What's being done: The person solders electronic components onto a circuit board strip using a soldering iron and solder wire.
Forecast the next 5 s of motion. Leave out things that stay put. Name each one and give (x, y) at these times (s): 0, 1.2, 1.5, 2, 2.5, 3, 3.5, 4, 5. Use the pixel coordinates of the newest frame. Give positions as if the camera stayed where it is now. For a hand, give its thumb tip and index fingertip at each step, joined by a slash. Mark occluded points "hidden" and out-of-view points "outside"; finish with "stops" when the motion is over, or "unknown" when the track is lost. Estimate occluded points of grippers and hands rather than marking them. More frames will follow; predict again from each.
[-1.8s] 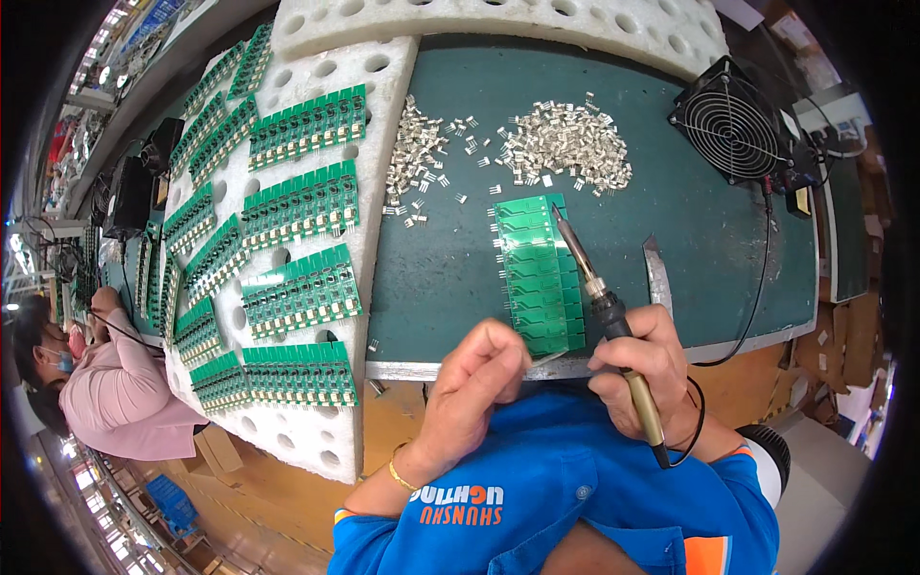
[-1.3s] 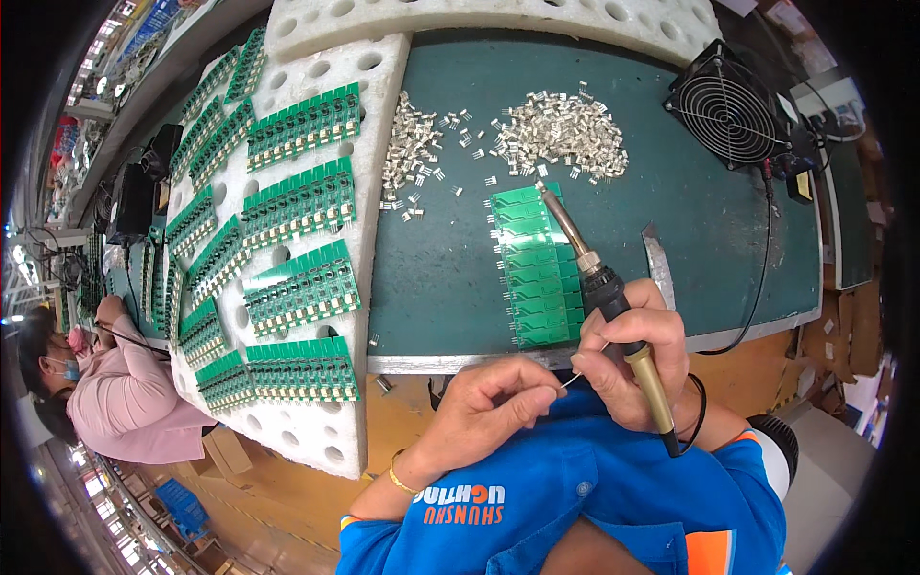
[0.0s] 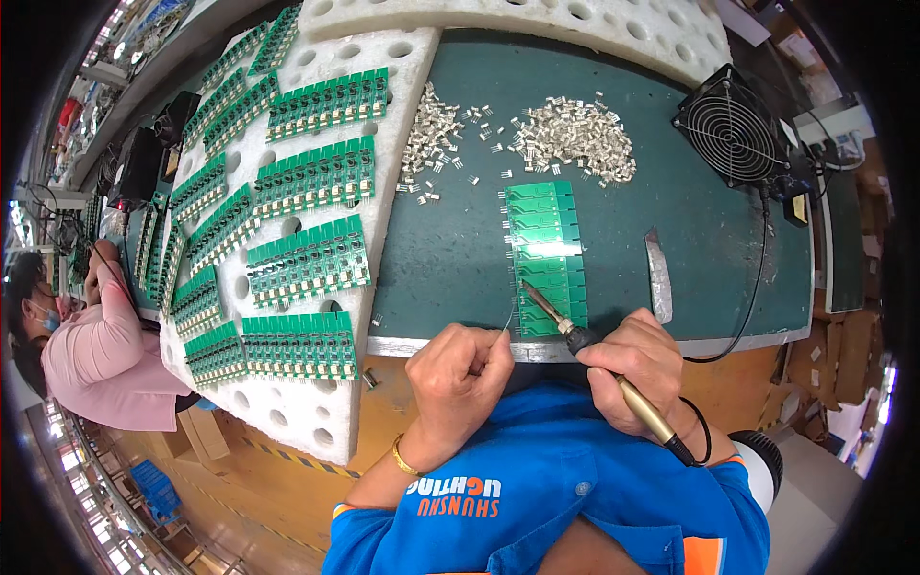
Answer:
soldering iron with black and gold handle: (592, 351) (592, 351) (590, 352) (589, 353) (589, 356) (584, 364) stops
right hand: (586, 365)/(588, 355) (588, 362)/(587, 355) (588, 365)/(586, 356) (587, 366)/(585, 358) (585, 373)/(583, 362) (577, 385)/(578, 369) stops

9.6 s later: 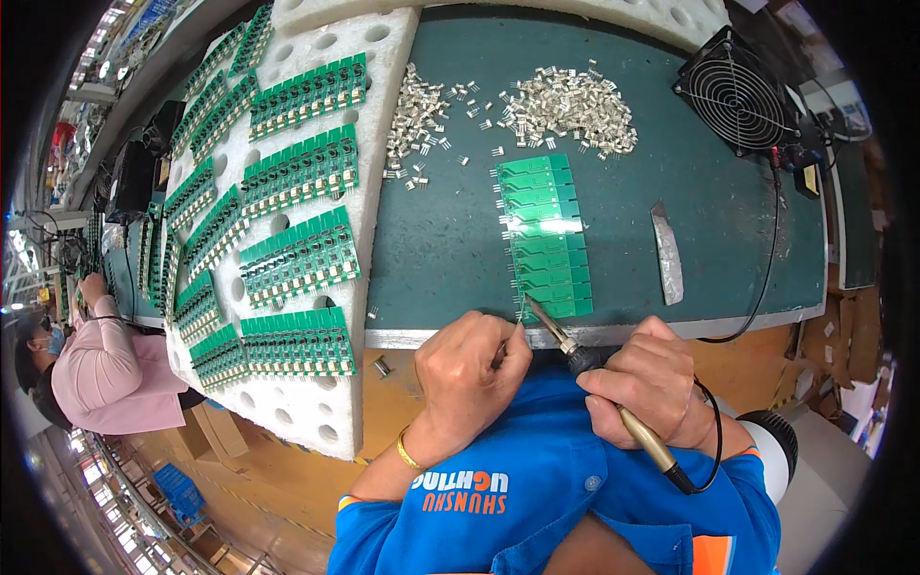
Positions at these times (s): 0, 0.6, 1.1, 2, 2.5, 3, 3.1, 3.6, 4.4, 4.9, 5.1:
soldering iron with black and gold handle: (591, 368) (588, 375) (588, 375) (598, 380) (590, 370) (595, 374) (598, 372) (574, 384) (611, 428) (613, 447) (617, 459)
left hand: (517, 331)/(509, 343) (519, 332)/(508, 348) (517, 331)/(510, 343) (518, 333)/(508, 347) (514, 323)/(508, 335) (514, 325)/(506, 337) (513, 326)/(505, 338) (490, 358)/(489, 349) (571, 417)/(559, 405) (605, 422)/(594, 409) (618, 422)/(609, 407)
right hand: (586, 394)/(585, 379) (579, 403)/(582, 386) (580, 406)/(582, 389) (590, 404)/(590, 389) (587, 395)/(586, 379) (592, 395)/(590, 383) (595, 393)/(593, 381) (564, 430)/(573, 416) (596, 467)/(605, 450) (597, 481)/(601, 465) (598, 488)/(606, 474)

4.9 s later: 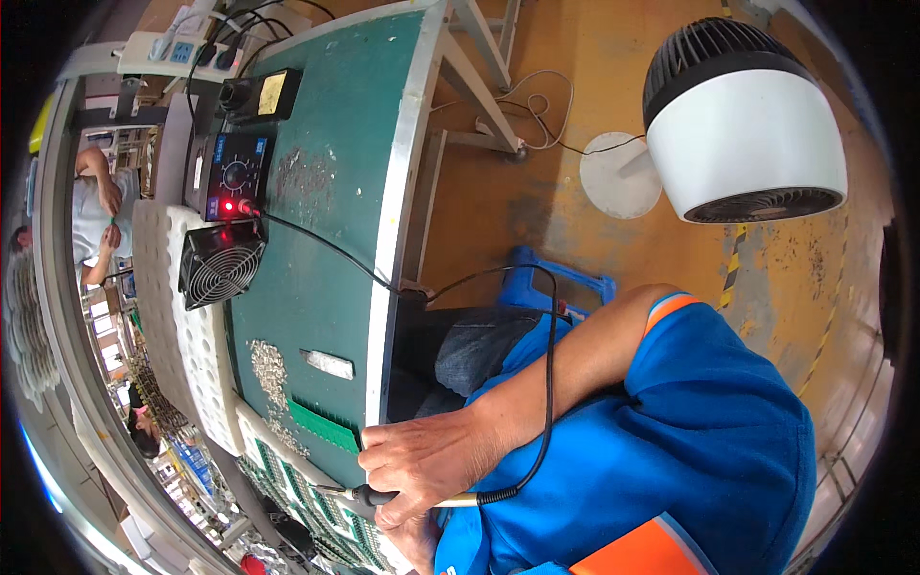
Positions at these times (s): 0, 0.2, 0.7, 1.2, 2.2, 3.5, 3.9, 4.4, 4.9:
soldering iron with black and gold handle: (381, 496) (382, 503) (393, 492) (393, 496) (373, 514) (356, 457) (372, 455) stops
thin silver solder wire: hidden hidden hidden hidden (425, 492) (373, 456) (384, 454) (388, 456) hidden
left hand: (423, 459)/(417, 456) (424, 453)/(415, 450) (439, 494)/(433, 491) (435, 500)/(427, 493) (444, 499)/(445, 490) (385, 467)/(383, 472) (395, 462)/(384, 465) (396, 461)/(390, 468) (396, 462)/(393, 467)
right hand: (402, 515)/(392, 507) (408, 518)/(400, 509) (424, 507)/(416, 500) (421, 508)/(418, 497) (398, 503)/(389, 523) (386, 487)/(357, 456) (389, 469)/(371, 457) (399, 473)/(378, 462) (390, 474)/(373, 452)

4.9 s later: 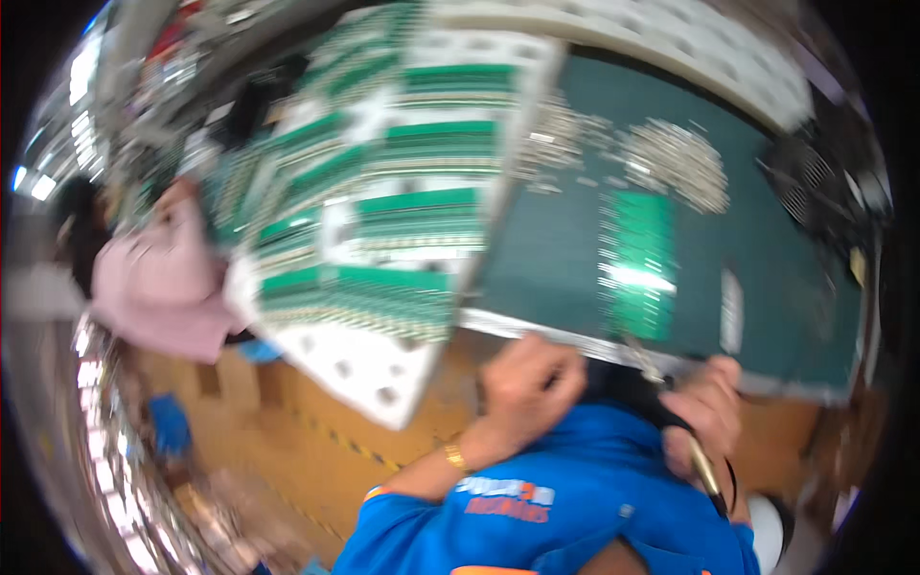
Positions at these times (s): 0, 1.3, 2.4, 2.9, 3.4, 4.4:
soldering iron with black and gold handle: (673, 405) (714, 324) (710, 381) (682, 409) (671, 407) (666, 404)
thin silver solder wire: hidden (602, 298) hidden (603, 348) stops
left hand: (575, 357)/(573, 358) (585, 311)/(578, 315) (574, 341)/(569, 344) (588, 360)/(576, 367) (593, 361)/(585, 369) (594, 362)/(588, 371)
right hand: (658, 431)/(671, 394) (709, 335)/(713, 322) (703, 393)/(714, 374) (676, 417)/(686, 410) (667, 413)/(672, 408) (659, 415)/(666, 407)

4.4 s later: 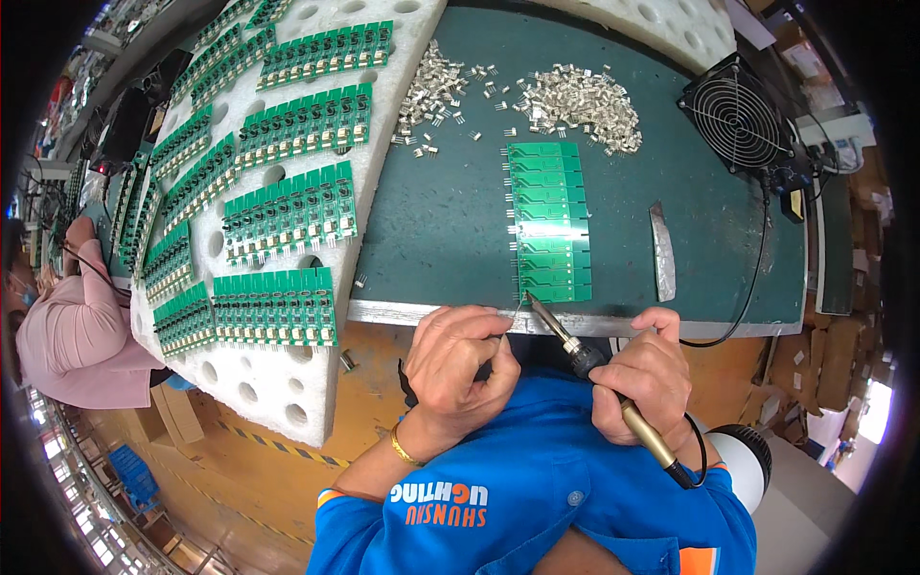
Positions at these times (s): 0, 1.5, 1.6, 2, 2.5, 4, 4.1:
soldering iron with black and gold handle: (594, 368) (590, 375) (590, 375) (587, 378) (598, 377) (615, 357) (618, 351)
thin silver solder wire: (513, 318) (514, 316) (514, 317) (513, 318) (510, 319) (496, 314) (490, 315)
left hand: (500, 336)/(494, 349) (498, 334)/(495, 346) (498, 334)/(495, 346) (500, 334)/(496, 346) (497, 333)/(492, 345) (484, 329)/(475, 338) (477, 330)/(467, 336)
right hand: (589, 380)/(595, 373) (576, 398)/(592, 378) (574, 399)/(591, 379) (568, 409)/(588, 387) (578, 403)/(597, 385) (599, 380)/(614, 367) (599, 377)/(614, 365)

